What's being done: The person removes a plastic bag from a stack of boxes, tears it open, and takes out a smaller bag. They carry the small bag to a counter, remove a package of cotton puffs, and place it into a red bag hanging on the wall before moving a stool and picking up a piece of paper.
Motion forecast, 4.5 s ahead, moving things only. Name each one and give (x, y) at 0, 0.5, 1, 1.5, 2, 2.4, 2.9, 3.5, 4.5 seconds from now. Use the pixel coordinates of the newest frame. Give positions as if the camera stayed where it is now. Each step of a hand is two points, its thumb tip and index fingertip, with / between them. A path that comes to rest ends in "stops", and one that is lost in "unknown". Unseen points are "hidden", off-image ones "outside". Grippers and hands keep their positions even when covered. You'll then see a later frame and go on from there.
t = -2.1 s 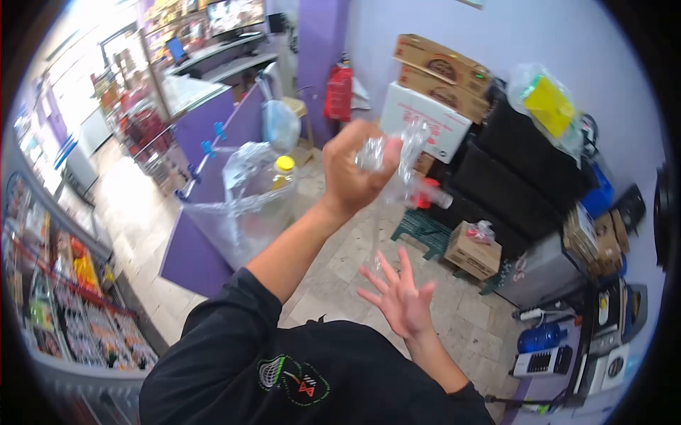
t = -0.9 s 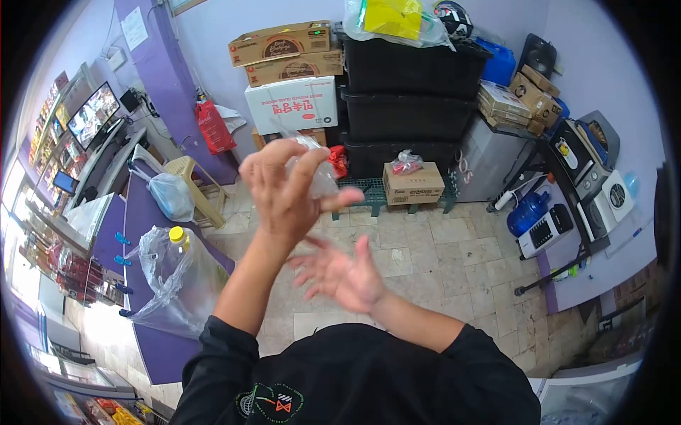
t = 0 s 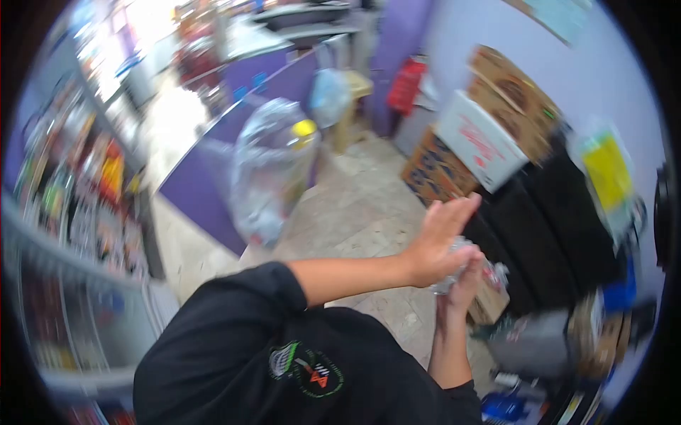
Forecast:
crumpled clear plastic wrap: (455, 266) (354, 110) (302, 126) (262, 142) stops
small clear wrapper scrap: hidden hidden hidden hidden hidden (550, 155) (507, 143) (411, 128) (260, 141)
clear trash bag with bottles: (271, 175) (271, 175) (257, 150) (254, 143) (265, 164) stops
left hand: (469, 258)/(470, 201) (268, 172)/(267, 143) (243, 180)/(245, 178) (238, 167)/(239, 156) (342, 139)/(345, 127) (442, 129)/(445, 122) (460, 148)/(463, 125) (412, 136)/(413, 130) (257, 149)/(250, 148)
right hand: (481, 255)/(459, 253) (373, 99)/(369, 87) (237, 197)/(236, 196) (231, 176)/(225, 168) (464, 123)/(467, 122) (535, 146)/(542, 154) (459, 150)/(456, 150) (439, 129)/(432, 125) (368, 154)/(361, 143)

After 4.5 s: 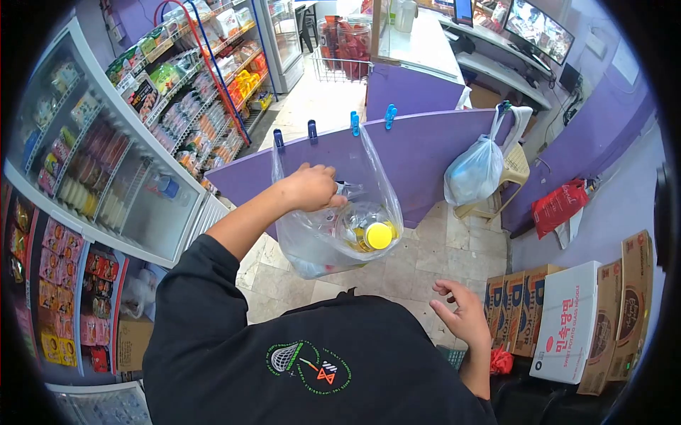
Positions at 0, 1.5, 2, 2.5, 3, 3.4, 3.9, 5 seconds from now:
left hand: (333, 200)/(331, 189) (319, 173)/(322, 161) (383, 230)/(395, 212) (493, 292)/(503, 275) (562, 331)/(569, 324) (586, 329)/(590, 328) (590, 349)/(592, 354) unknown
right hand: (433, 305)/(439, 285) (429, 308)/(437, 288) (437, 317)/(444, 296) (497, 340)/(504, 322) (525, 389)/(533, 381) (546, 391)/(552, 391) outside unknown

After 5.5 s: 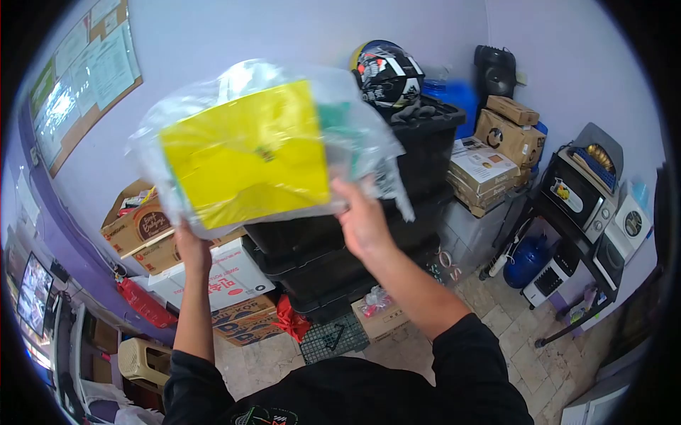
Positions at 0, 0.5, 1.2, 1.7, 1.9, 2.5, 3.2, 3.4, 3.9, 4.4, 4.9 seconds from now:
large bag of stacked plastic containers: (266, 143) (240, 153) (235, 136) (228, 138) (240, 133) (251, 128) stops
left hand: (187, 217)/(187, 209) (157, 211)/(163, 199) (137, 166)/(142, 157) (124, 157)/(126, 152) (135, 153)/(136, 146) (148, 162)/(145, 152) (277, 210)/(282, 201) (327, 260)/(337, 254) (314, 294)/(320, 289) (280, 312)/(289, 308) (289, 339)/(300, 338)
right hand: (337, 185)/(343, 163) (249, 291)/(245, 209) (299, 283)/(282, 252) (279, 242)/(273, 219) (258, 241)/(257, 221) (254, 261)/(256, 242) (427, 289)/(433, 276) (442, 285)/(447, 273) (441, 302)/(446, 290) (333, 342)/(353, 333) (295, 412)/(322, 411)

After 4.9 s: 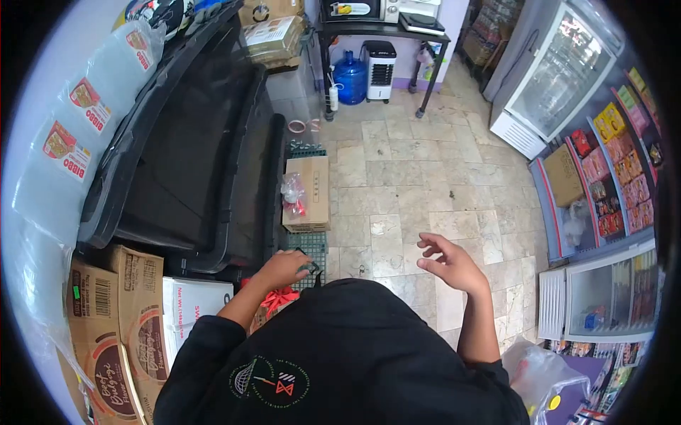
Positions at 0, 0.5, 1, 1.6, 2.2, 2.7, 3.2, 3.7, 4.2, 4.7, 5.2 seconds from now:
black plastic handle: (317, 272) (317, 272) (317, 272) (329, 257) (233, 134) (219, 162) (217, 177) hidden hidden hidden hidden
left hand: (307, 274)/(309, 262) (308, 320)/(309, 314) (314, 270)/(313, 267) (322, 259)/(322, 257) (246, 157)/(239, 141) (233, 178)/(221, 162) (256, 233)/(247, 218) (330, 312)/(335, 301) (327, 268)/(333, 259) (395, 312)/(405, 306) (363, 347)/(372, 341)
right hand: (419, 265)/(421, 237) (435, 331)/(437, 313) (397, 341)/(401, 333) (392, 327)/(400, 321) (407, 323)/(415, 307) (432, 349)/(441, 328) (443, 355)/(452, 333) (451, 367)/(464, 346) (403, 393)/(422, 386) outside outside

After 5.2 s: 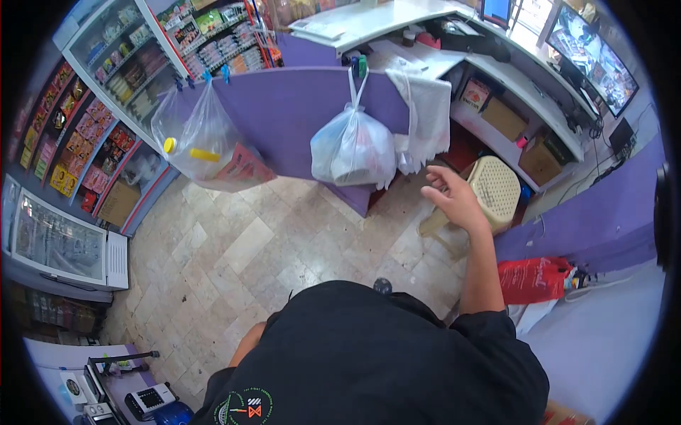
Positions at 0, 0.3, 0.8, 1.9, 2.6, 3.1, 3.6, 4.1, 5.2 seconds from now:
purple swing door: (293, 122) (293, 122) (286, 114) (317, 71) stops
translucent zip pouch with cotton puffs: (399, 66) (399, 66) (399, 66) (399, 66) (393, 47) (490, 98) (516, 198) (542, 198) (533, 160)
left hand: (276, 327)/(273, 319) (284, 319)/(279, 312) (299, 326)/(294, 320) (304, 221)/(300, 215) (284, 95)/(290, 90) (346, 81)/(358, 75) (505, 182)/(507, 168) (550, 180)/(550, 174) (525, 148)/(525, 150)
right hand: (424, 192)/(430, 170) (452, 113)/(462, 98) (432, 98)/(443, 84) (441, 85)/(434, 94) (423, 48)/(422, 56) (518, 106)/(514, 103) (532, 202)/(525, 196) (559, 216)/(556, 210) (542, 164)/(543, 164)

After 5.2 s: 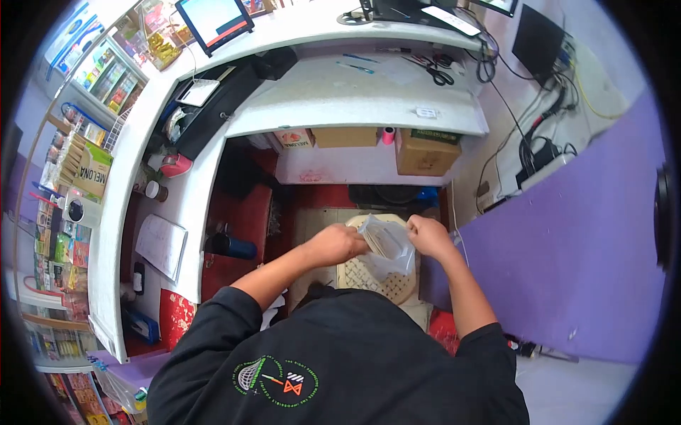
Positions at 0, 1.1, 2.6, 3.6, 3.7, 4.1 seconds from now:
translucent zip pouch with cotton puffs: (387, 246) (368, 214) (371, 227) (443, 231) (445, 245) (458, 278)
left hand: (359, 254)/(363, 251) (345, 218)/(353, 216) (356, 232)/(356, 221) (448, 204)/(441, 190) (461, 221)/(455, 206) (465, 264)/(468, 252)
right hand: (410, 231)/(412, 225) (358, 83)/(361, 82) (395, 242)/(395, 239) (492, 208)/(485, 208) (486, 218)/(482, 217) (482, 268)/(485, 270)

